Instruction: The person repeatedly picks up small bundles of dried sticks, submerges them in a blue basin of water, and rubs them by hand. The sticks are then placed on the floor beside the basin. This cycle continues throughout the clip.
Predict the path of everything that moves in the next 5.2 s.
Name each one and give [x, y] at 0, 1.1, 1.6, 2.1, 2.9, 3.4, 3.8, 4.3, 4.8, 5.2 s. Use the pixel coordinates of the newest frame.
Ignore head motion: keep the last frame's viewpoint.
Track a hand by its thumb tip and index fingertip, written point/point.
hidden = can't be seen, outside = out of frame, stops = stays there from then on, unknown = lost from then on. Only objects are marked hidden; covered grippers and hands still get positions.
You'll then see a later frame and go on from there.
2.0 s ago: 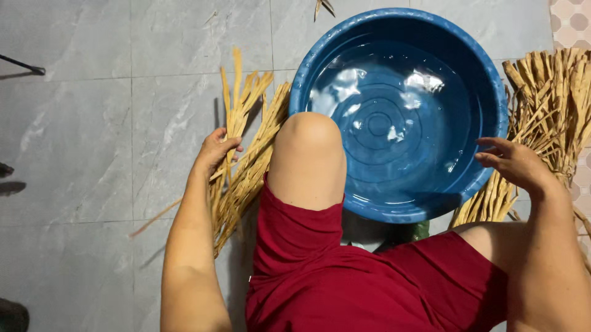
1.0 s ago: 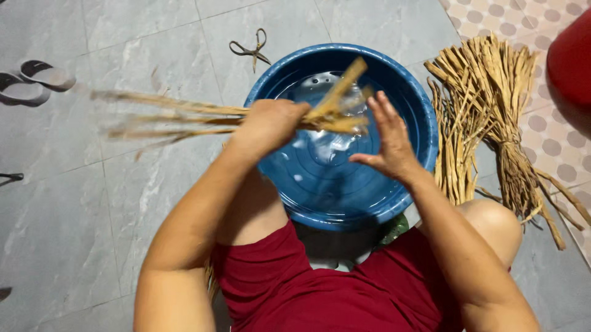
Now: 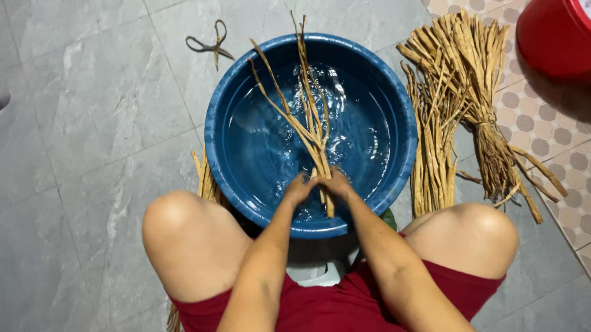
small bundle of dried sticks: [312, 138] [306, 131] [306, 132] [323, 141] [297, 140] [296, 138] [309, 139] [330, 161] [320, 154] [315, 160]
left hand: [322, 175]/[308, 165] [314, 159]/[330, 168] [322, 162]/[332, 166] [334, 199]/[329, 192] [294, 137]/[315, 144] [295, 141]/[314, 144] [322, 149]/[319, 150] [328, 162]/[331, 164] [313, 143]/[331, 145] [311, 142]/[326, 146]
right hand: [309, 176]/[319, 167] [322, 152]/[326, 148] [320, 156]/[326, 146] [315, 161]/[316, 164] [300, 152]/[300, 144] [300, 155]/[300, 141] [318, 149]/[317, 146] [323, 150]/[323, 153] [320, 146]/[322, 137] [315, 148]/[319, 134]

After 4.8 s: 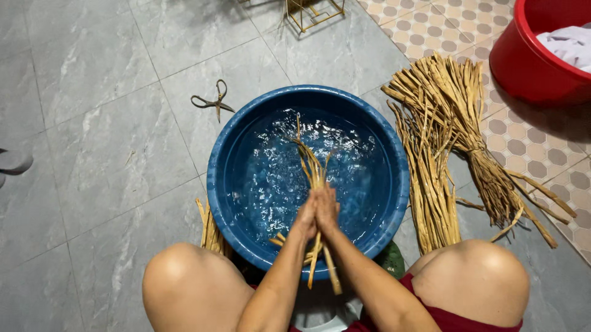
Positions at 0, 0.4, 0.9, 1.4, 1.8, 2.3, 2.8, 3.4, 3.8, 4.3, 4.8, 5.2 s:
small bundle of dried sticks: [319, 194] [314, 200] [336, 223] [323, 223] [315, 228] [323, 230] [327, 234] [333, 179] [313, 180] [305, 186] [319, 186] [316, 183]
left hand: [311, 184]/[329, 184] [309, 183]/[324, 185] [343, 221]/[339, 219] [323, 187]/[334, 182] [325, 193]/[327, 202] [347, 209]/[346, 212] [352, 217]/[345, 219] [303, 159]/[288, 153] [301, 186]/[321, 194] [299, 187]/[318, 194] [316, 195]/[316, 195] [319, 195]/[333, 198]
right hand: [318, 186]/[320, 177] [313, 189]/[316, 175] [338, 187]/[337, 191] [323, 184]/[326, 171] [320, 178]/[313, 179] [368, 164]/[356, 162] [359, 165]/[347, 168] [318, 190]/[320, 189] [303, 198]/[305, 198] [302, 199]/[308, 193] [342, 190]/[345, 196] [326, 196]/[328, 195]

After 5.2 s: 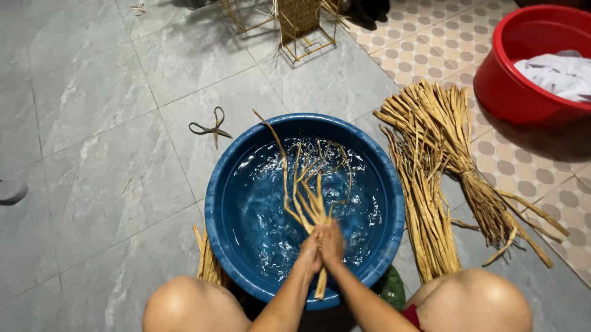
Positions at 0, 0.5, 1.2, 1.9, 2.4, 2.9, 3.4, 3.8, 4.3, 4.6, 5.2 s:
small bundle of dried sticks: [312, 207] [312, 208] [313, 208] [308, 214] [307, 213] [306, 218] [298, 215] [298, 203] [288, 203] [298, 206] [310, 217]
left hand: [316, 220]/[330, 223] [318, 221]/[331, 226] [321, 248]/[327, 257] [308, 239]/[317, 246] [309, 233]/[311, 234] [319, 247]/[319, 249] [300, 224]/[302, 223] [304, 240]/[308, 247] [313, 236]/[315, 241] [327, 262]/[324, 262] [279, 252]/[282, 247]
right hand: [323, 220]/[324, 219] [325, 214]/[322, 223] [314, 239]/[312, 237] [319, 244]/[319, 242] [317, 238]/[320, 234] [305, 258]/[309, 258] [300, 269]/[302, 264] [313, 241]/[320, 238] [303, 235]/[306, 223] [292, 244]/[296, 234] [361, 192]/[345, 203]

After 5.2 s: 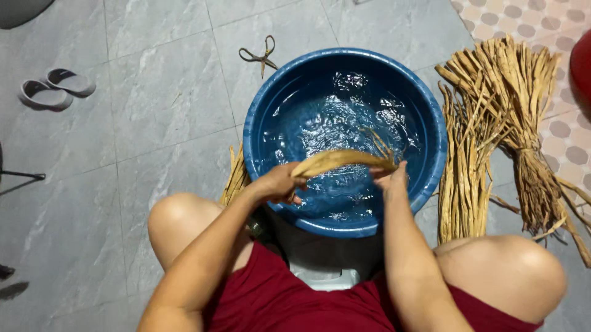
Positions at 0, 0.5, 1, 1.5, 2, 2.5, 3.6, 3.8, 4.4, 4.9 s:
small bundle of dried sticks: [344, 159] [365, 163] [345, 141] [365, 184] [346, 146] [337, 138] [365, 140] [353, 144] [343, 163] [455, 119]
left hand: [307, 181]/[311, 178] [347, 209]/[337, 213] [309, 163]/[306, 183] [332, 212]/[319, 226] [332, 196]/[326, 202] [309, 172]/[302, 170] [337, 161]/[337, 168] [356, 164]/[357, 168] [302, 131]/[308, 134] [369, 71]/[372, 74]
right hand: [402, 147]/[381, 156] [345, 155]/[347, 157] [345, 147]/[332, 154] [383, 146]/[371, 151] [314, 166]/[312, 170] [356, 152]/[353, 152] [345, 179]/[343, 184] [332, 189]/[336, 187] [397, 199]/[406, 189] [538, 204]/[536, 196]

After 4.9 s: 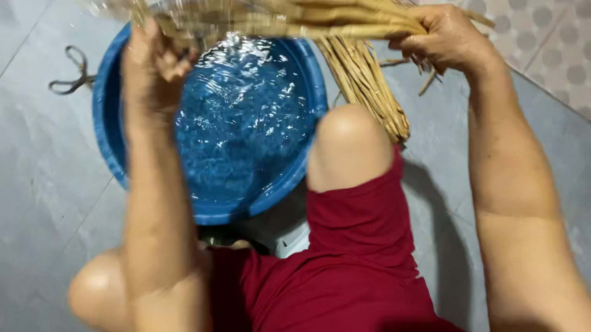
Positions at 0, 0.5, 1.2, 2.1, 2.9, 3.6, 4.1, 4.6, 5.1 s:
small bundle of dried sticks: [277, 17] [364, 73] hidden hidden hidden hidden hidden hidden hidden
small bundle of dried sticks: hidden hidden hidden [186, 242] [108, 244] [71, 126] [188, 96] [193, 99] [201, 84]
left hand: [149, 24]/[161, 23] [156, 102]/[157, 92] [24, 168]/[28, 161] [197, 236]/[187, 238] [121, 240]/[110, 243] [173, 107]/[170, 92] [241, 139]/[228, 139] [222, 128]/[240, 133] [220, 121]/[245, 122]
right hand: [398, 48]/[393, 41] [380, 117]/[392, 109] [371, 75]/[378, 65] [314, 51]/[309, 38] [294, 65]/[289, 50] [221, 125]/[218, 108] [243, 151]/[244, 121] [223, 136]/[221, 140] [235, 127]/[237, 119]

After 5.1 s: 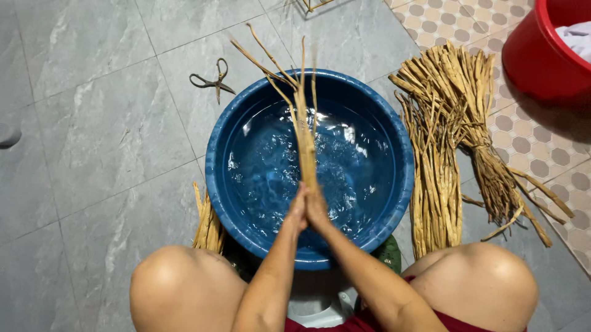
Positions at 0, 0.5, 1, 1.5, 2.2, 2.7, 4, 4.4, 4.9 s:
small bundle of dried sticks: [304, 138] [303, 143] [318, 147] [303, 155] [300, 155] [327, 169] [325, 205] [286, 181] [296, 219]
left hand: [301, 174]/[318, 184] [303, 179]/[320, 187] [317, 197]/[313, 195] [303, 175]/[312, 177] [306, 175]/[318, 174] [334, 189]/[329, 184] [345, 202]/[336, 207] [304, 179]/[303, 182] [333, 217]/[330, 217]
right hand: [310, 184]/[312, 178] [309, 186]/[310, 178] [320, 178]/[318, 177] [297, 177]/[299, 180] [308, 179]/[309, 169] [324, 166]/[316, 169] [341, 152]/[335, 155] [336, 149]/[319, 153] [377, 160]/[361, 159]

